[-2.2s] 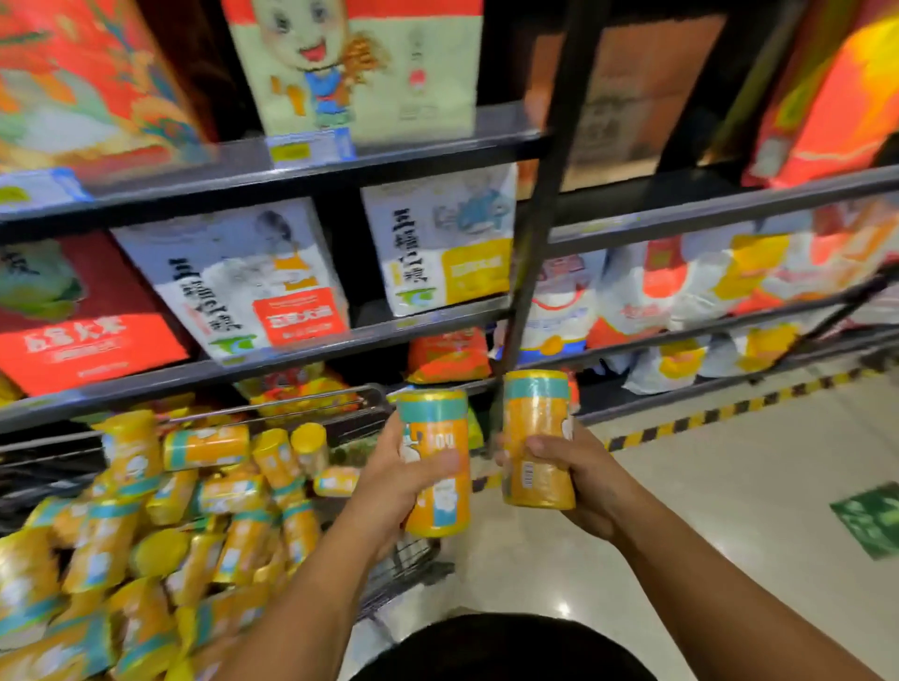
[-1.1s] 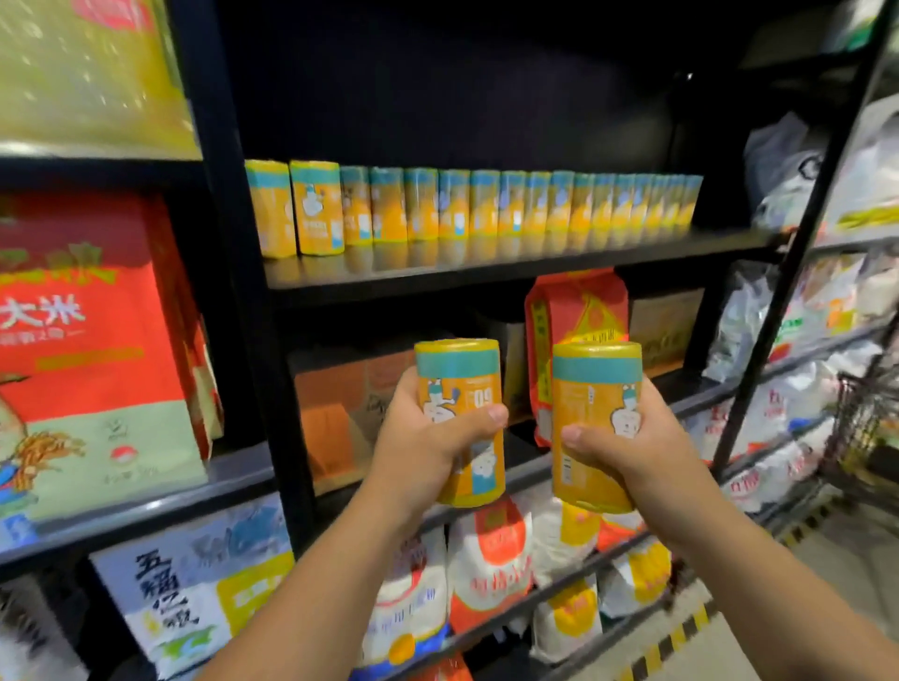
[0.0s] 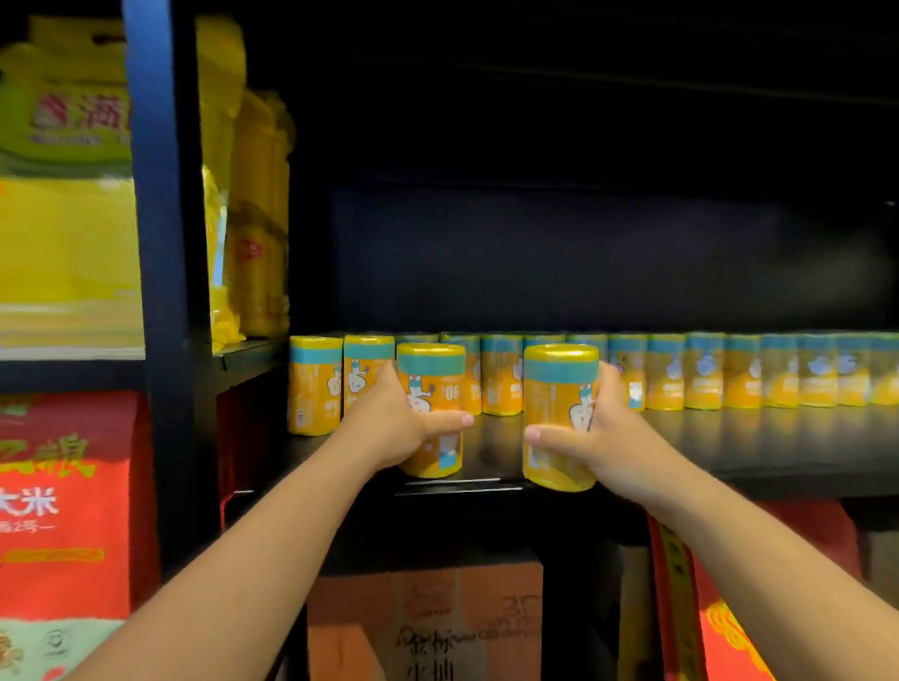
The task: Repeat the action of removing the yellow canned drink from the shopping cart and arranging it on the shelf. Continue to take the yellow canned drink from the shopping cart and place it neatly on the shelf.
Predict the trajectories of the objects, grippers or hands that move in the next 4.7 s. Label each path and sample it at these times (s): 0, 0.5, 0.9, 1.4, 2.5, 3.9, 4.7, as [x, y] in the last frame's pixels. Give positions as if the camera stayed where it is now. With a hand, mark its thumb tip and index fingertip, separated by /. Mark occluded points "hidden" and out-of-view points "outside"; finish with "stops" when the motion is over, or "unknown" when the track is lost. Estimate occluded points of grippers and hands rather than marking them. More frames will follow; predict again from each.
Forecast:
yellow can with teal band: [431, 409] [422, 392] [426, 391] [413, 381] [414, 393] [414, 393] hidden
yellow can with teal band: [560, 416] [535, 399] [521, 392] [522, 391] [463, 382] [499, 431] hidden
left hand: [476, 416]/[411, 377] [453, 439]/[405, 410] [488, 450]/[456, 407] [467, 426]/[441, 393] [436, 446]/[411, 443] outside unknown
right hand: [524, 437]/[560, 375] [525, 445]/[560, 379] [528, 439]/[521, 389] [511, 453]/[508, 387] [448, 444]/[447, 402] outside unknown

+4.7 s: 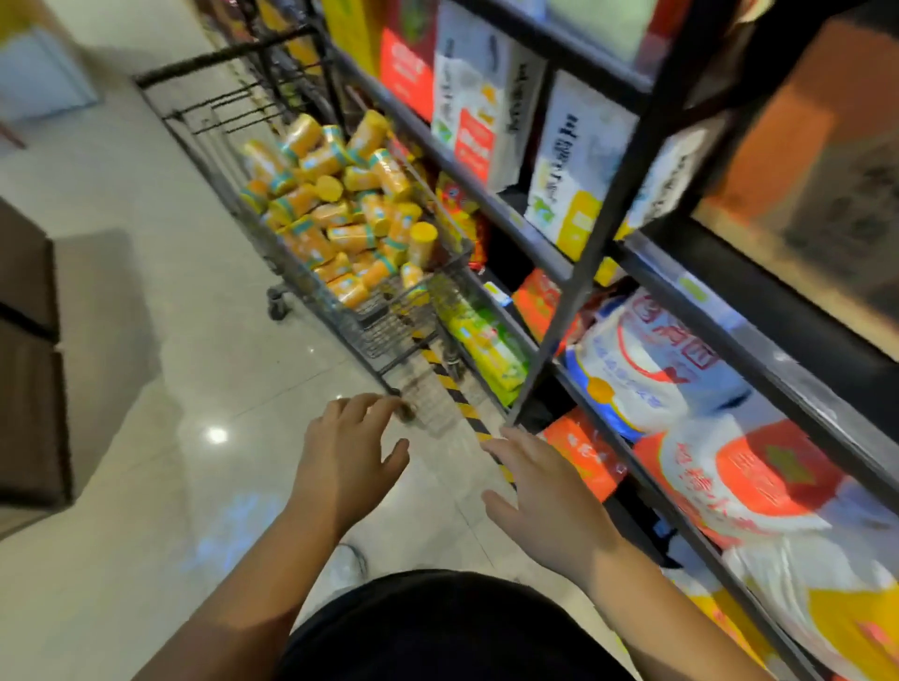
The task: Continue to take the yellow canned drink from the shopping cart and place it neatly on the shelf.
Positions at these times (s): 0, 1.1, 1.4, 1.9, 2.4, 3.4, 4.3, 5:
yellow can with teal band: hidden [351, 294] [351, 294] [351, 294] [351, 294] [344, 295] [356, 277] [356, 164]
yellow can with teal band: [414, 284] [414, 284] [414, 284] [414, 284] [414, 284] [415, 279] [405, 243] [399, 192]
left hand: [405, 444]/[394, 414] [279, 316]/[270, 287] [304, 262]/[295, 242] [301, 209]/[300, 200] [333, 224]/[348, 221] [347, 302]/[361, 309] [347, 283]/[363, 274] [357, 138]/[371, 167]
right hand: [483, 486]/[478, 434] [310, 331]/[312, 292] [342, 261]/[349, 234] [361, 244]/[370, 230] [350, 210]/[374, 199] [403, 289]/[431, 285] [392, 245]/[427, 242] [438, 170]/[404, 179]

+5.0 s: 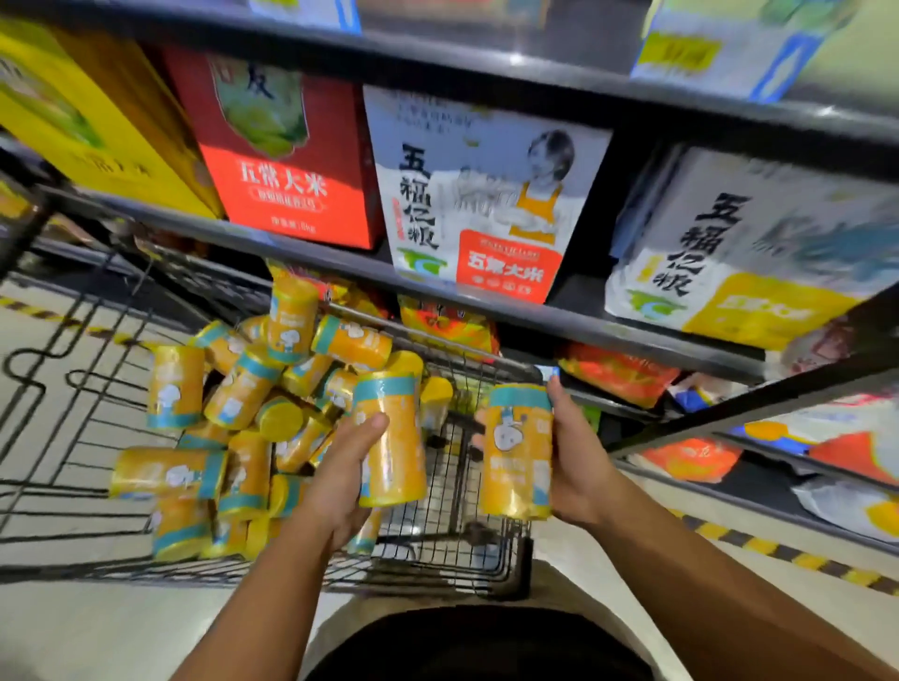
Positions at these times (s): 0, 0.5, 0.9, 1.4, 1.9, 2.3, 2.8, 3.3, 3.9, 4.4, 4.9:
yellow can with teal band: [389, 437] [365, 419] [506, 491] outside hidden hidden hidden hidden hidden hidden hidden
yellow can with teal band: [517, 449] [498, 458] [673, 650] outside hidden hidden hidden hidden hidden hidden hidden
left hand: [390, 419]/[393, 409] [361, 445]/[403, 386] [523, 548]/[555, 452] outside unknown
right hand: [552, 379]/[487, 410] [509, 421]/[481, 410] [683, 621]/[647, 536] unknown

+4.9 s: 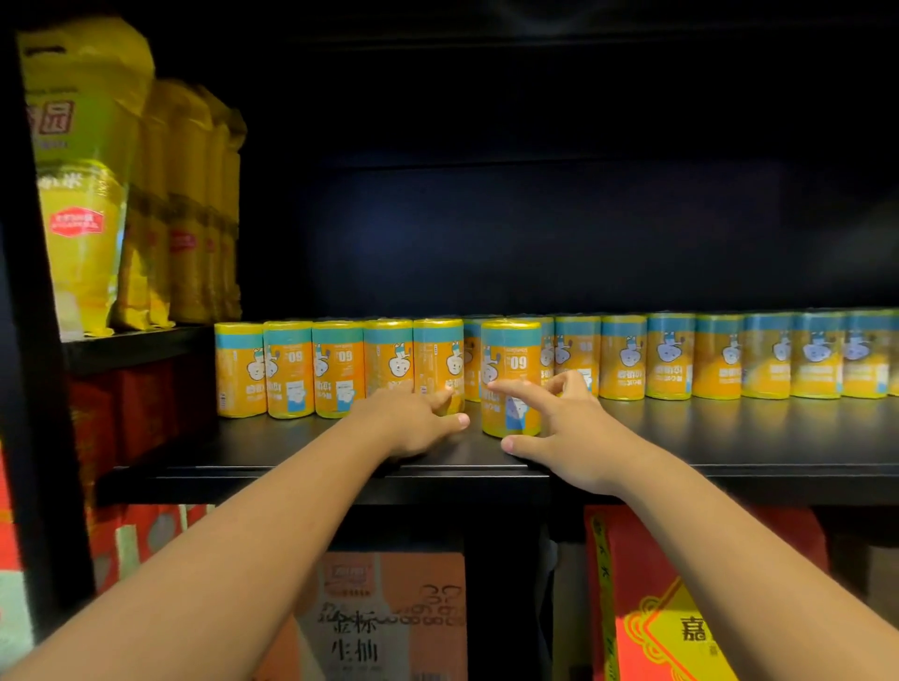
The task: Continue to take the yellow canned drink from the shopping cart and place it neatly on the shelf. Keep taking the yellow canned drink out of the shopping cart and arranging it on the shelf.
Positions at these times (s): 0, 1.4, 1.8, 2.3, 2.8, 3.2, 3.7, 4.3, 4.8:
yellow can with teal band: [511, 376] [468, 369] [471, 386] hidden hidden hidden hidden hidden hidden
left hand: [468, 414]/[445, 387] [396, 419]/[391, 421] [452, 567]/[458, 500] outside outside unknown
right hand: [499, 433]/[489, 375] [466, 406]/[488, 394] [528, 576]/[535, 517] outside outside unknown

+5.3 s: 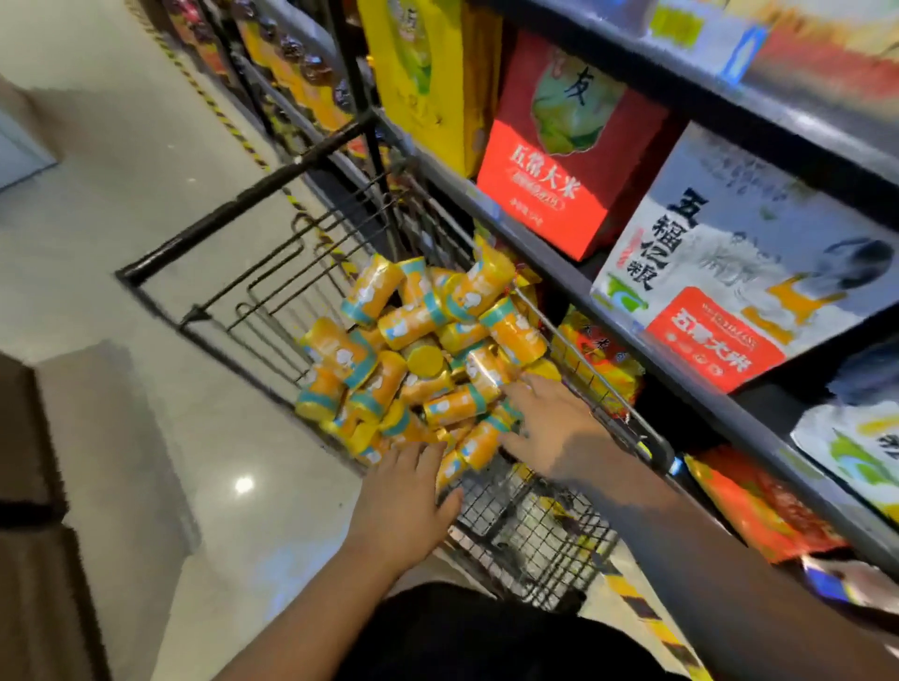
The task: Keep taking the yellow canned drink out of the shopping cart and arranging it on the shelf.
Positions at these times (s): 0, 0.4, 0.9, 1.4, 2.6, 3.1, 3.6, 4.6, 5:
yellow can with teal band: [412, 322] [412, 322] [422, 314] [352, 331] [441, 360] outside hidden hidden hidden
yellow can with teal band: [482, 284] [482, 284] [482, 284] [454, 284] [532, 418] outside hidden hidden hidden
left hand: [459, 493]/[438, 456] [425, 340]/[413, 318] [429, 330]/[419, 292] [365, 346]/[351, 319] [477, 364]/[473, 327] outside unknown
right hand: [499, 432]/[503, 382] [485, 406]/[504, 371] [456, 370]/[473, 341] [465, 288]/[447, 250] [482, 419]/[538, 399] outside unknown

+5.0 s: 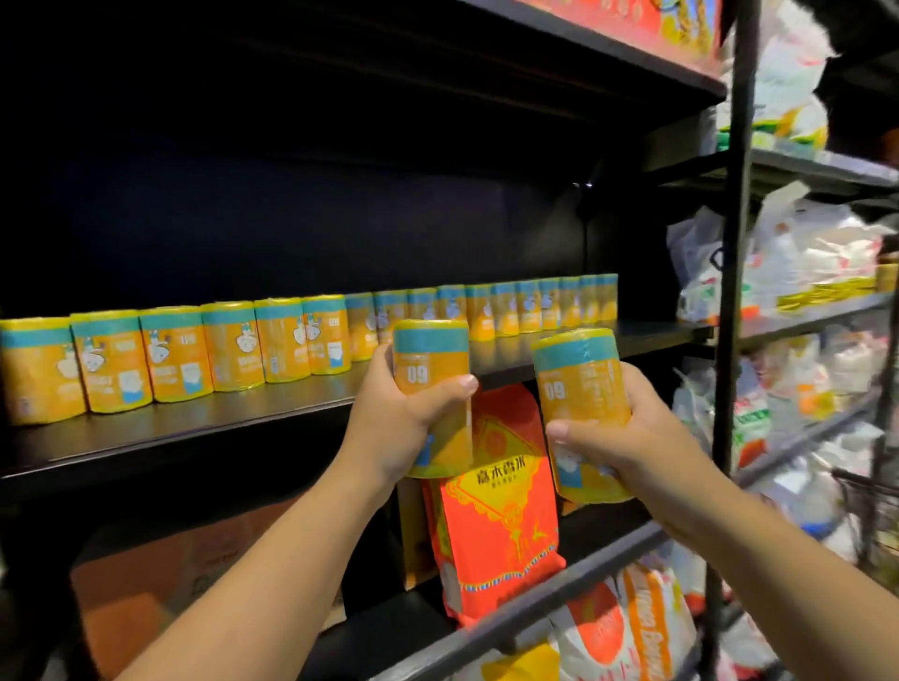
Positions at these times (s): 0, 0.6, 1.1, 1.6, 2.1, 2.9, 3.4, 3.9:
yellow can with teal band: [433, 397] [393, 345] [380, 340] [382, 337] [379, 330] [367, 330] stops
yellow can with teal band: [586, 416] [506, 327] [465, 326] [451, 322] [451, 322] [431, 324] [403, 324] [405, 322]
left hand: [476, 380]/[433, 346] [431, 330]/[381, 306] [414, 333]/[366, 317] [426, 369]/[387, 354] [430, 362]/[400, 338] [406, 366]/[380, 366] [405, 365]/[380, 369] [420, 353]/[398, 367]
right hand: [556, 430]/[569, 373] [486, 322]/[494, 312] [446, 330]/[463, 301] [447, 353]/[453, 314] [448, 351]/[459, 314] [428, 349]/[440, 319] [401, 349]/[416, 311] [427, 347]/[442, 338]

